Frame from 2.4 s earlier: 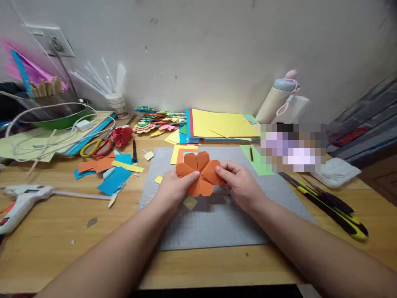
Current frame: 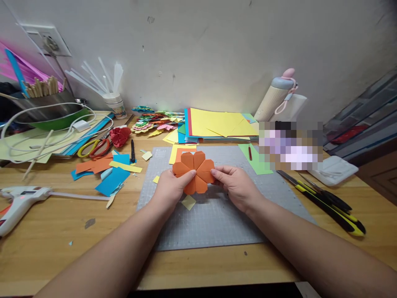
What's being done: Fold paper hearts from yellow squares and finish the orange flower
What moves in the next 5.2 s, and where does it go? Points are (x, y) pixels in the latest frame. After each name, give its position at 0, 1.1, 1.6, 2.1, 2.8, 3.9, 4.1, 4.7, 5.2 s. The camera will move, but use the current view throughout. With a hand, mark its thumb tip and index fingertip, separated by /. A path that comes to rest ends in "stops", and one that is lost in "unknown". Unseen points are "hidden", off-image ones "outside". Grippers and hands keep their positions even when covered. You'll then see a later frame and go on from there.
orange paper flower: (195, 172) (199, 177) (203, 179) (203, 180) (205, 182) stops
left hand: (198, 171)/(195, 169) (202, 175)/(200, 172) (206, 179)/(204, 177) (205, 179)/(204, 181) (206, 179)/(205, 178) (209, 181)/(209, 182) stops
right hand: (211, 170)/(209, 172) (210, 171)/(205, 172) (207, 179)/(203, 178) (207, 179)/(204, 179) (220, 163)/(222, 175) (220, 164)/(228, 177) stops

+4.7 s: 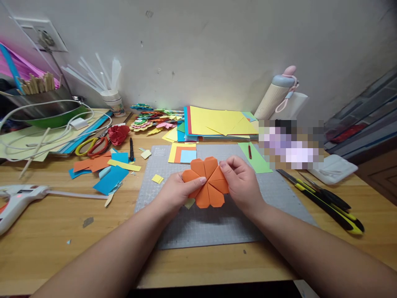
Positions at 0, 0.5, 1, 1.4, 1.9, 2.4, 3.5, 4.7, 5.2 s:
orange paper flower: (206, 181) (206, 182) (205, 185) (197, 174) (203, 180) (202, 185) (193, 170) (194, 170) (200, 176)
left hand: (208, 179)/(208, 179) (209, 180)/(208, 181) (209, 182)/(206, 186) (199, 172)/(197, 170) (203, 176)/(205, 180) (202, 180)/(202, 187) (194, 168)/(194, 165) (196, 168)/(194, 166) (202, 175)/(201, 172)
right hand: (222, 161)/(227, 174) (220, 163)/(227, 176) (219, 164)/(226, 177) (205, 175)/(201, 175) (206, 176)/(203, 177) (205, 183)/(203, 182) (211, 168)/(212, 176) (210, 169)/(208, 169) (214, 166)/(218, 174)

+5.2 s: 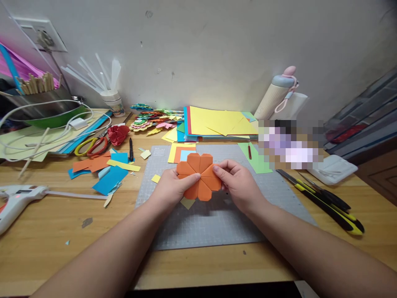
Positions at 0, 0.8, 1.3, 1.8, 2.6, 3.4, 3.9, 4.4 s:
orange paper flower: (200, 176) (202, 178) (207, 183) (210, 192) (205, 174) (204, 176) (202, 177) (201, 179)
left hand: (202, 175)/(200, 173) (204, 178)/(202, 175) (197, 180)/(204, 180) (199, 183)/(209, 186) (201, 170)/(204, 171) (205, 178)/(207, 172) (205, 178)/(205, 172) (204, 182)/(203, 174)
right hand: (214, 166)/(217, 175) (216, 167)/(220, 175) (215, 164)/(199, 178) (207, 182)/(198, 183) (211, 172)/(203, 173) (210, 176)/(203, 177) (207, 179)/(199, 179) (205, 181)/(199, 182)

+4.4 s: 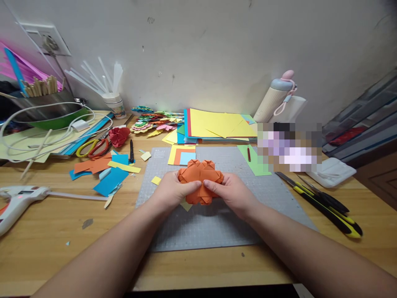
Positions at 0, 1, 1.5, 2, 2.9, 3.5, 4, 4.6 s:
white hot glue gun: (17, 203) (17, 203) (20, 199) (23, 194) (168, 201) stops
left hand: (203, 184)/(202, 176) (139, 158)/(140, 156) unknown
right hand: (204, 182)/(198, 184) (209, 174)/(200, 174) (209, 174)/(198, 170) (208, 175)/(201, 175) (206, 181)/(204, 187) stops

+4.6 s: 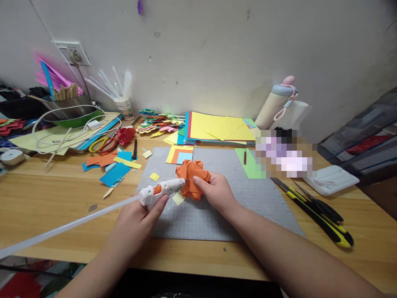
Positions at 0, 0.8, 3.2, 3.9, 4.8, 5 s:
orange paper flower: (193, 180) (194, 179) (197, 174) (197, 172) (194, 176) (194, 177)
white hot glue gun: (158, 191) (156, 192) (60, 182) stops
small pale yellow paper square: (178, 199) (178, 199) (178, 199) (180, 197) (186, 182) (187, 182)
left hand: (167, 197)/(165, 203) (165, 199)/(164, 206) (94, 175)/(92, 165) (180, 201)/(179, 197) (185, 179)/(181, 180) (185, 177)/(181, 179)
right hand: (194, 178)/(193, 185) (194, 178)/(194, 185) (200, 170)/(196, 170) (201, 169)/(197, 170) (195, 176)/(193, 181) (194, 177)/(193, 182)

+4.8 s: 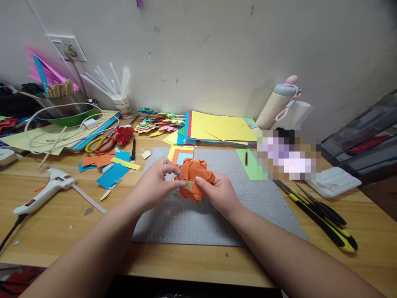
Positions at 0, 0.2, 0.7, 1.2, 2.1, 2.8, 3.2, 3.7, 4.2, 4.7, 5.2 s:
orange paper flower: (196, 179) (196, 180) (195, 180) (195, 181) (193, 182) (191, 182) (190, 184) (189, 184) (191, 184) (191, 183) (190, 186)
left hand: (186, 182)/(182, 183) (187, 180)/(182, 181) (184, 178)/(179, 181) (188, 179)/(182, 183) (185, 181)/(180, 183) (191, 179)/(189, 175) (194, 184)/(192, 176) (196, 184)/(194, 179) (192, 181)/(193, 178) (189, 178)/(195, 176) (195, 184)/(197, 177)
right hand: (197, 179)/(195, 184) (196, 179)/(194, 185) (196, 179)/(194, 185) (195, 181)/(190, 182) (192, 182)/(186, 183) (194, 180)/(189, 184) (193, 182)/(188, 186) (192, 182)/(189, 188) (193, 180)/(188, 183) (195, 179)/(189, 182) (192, 182)/(187, 186)

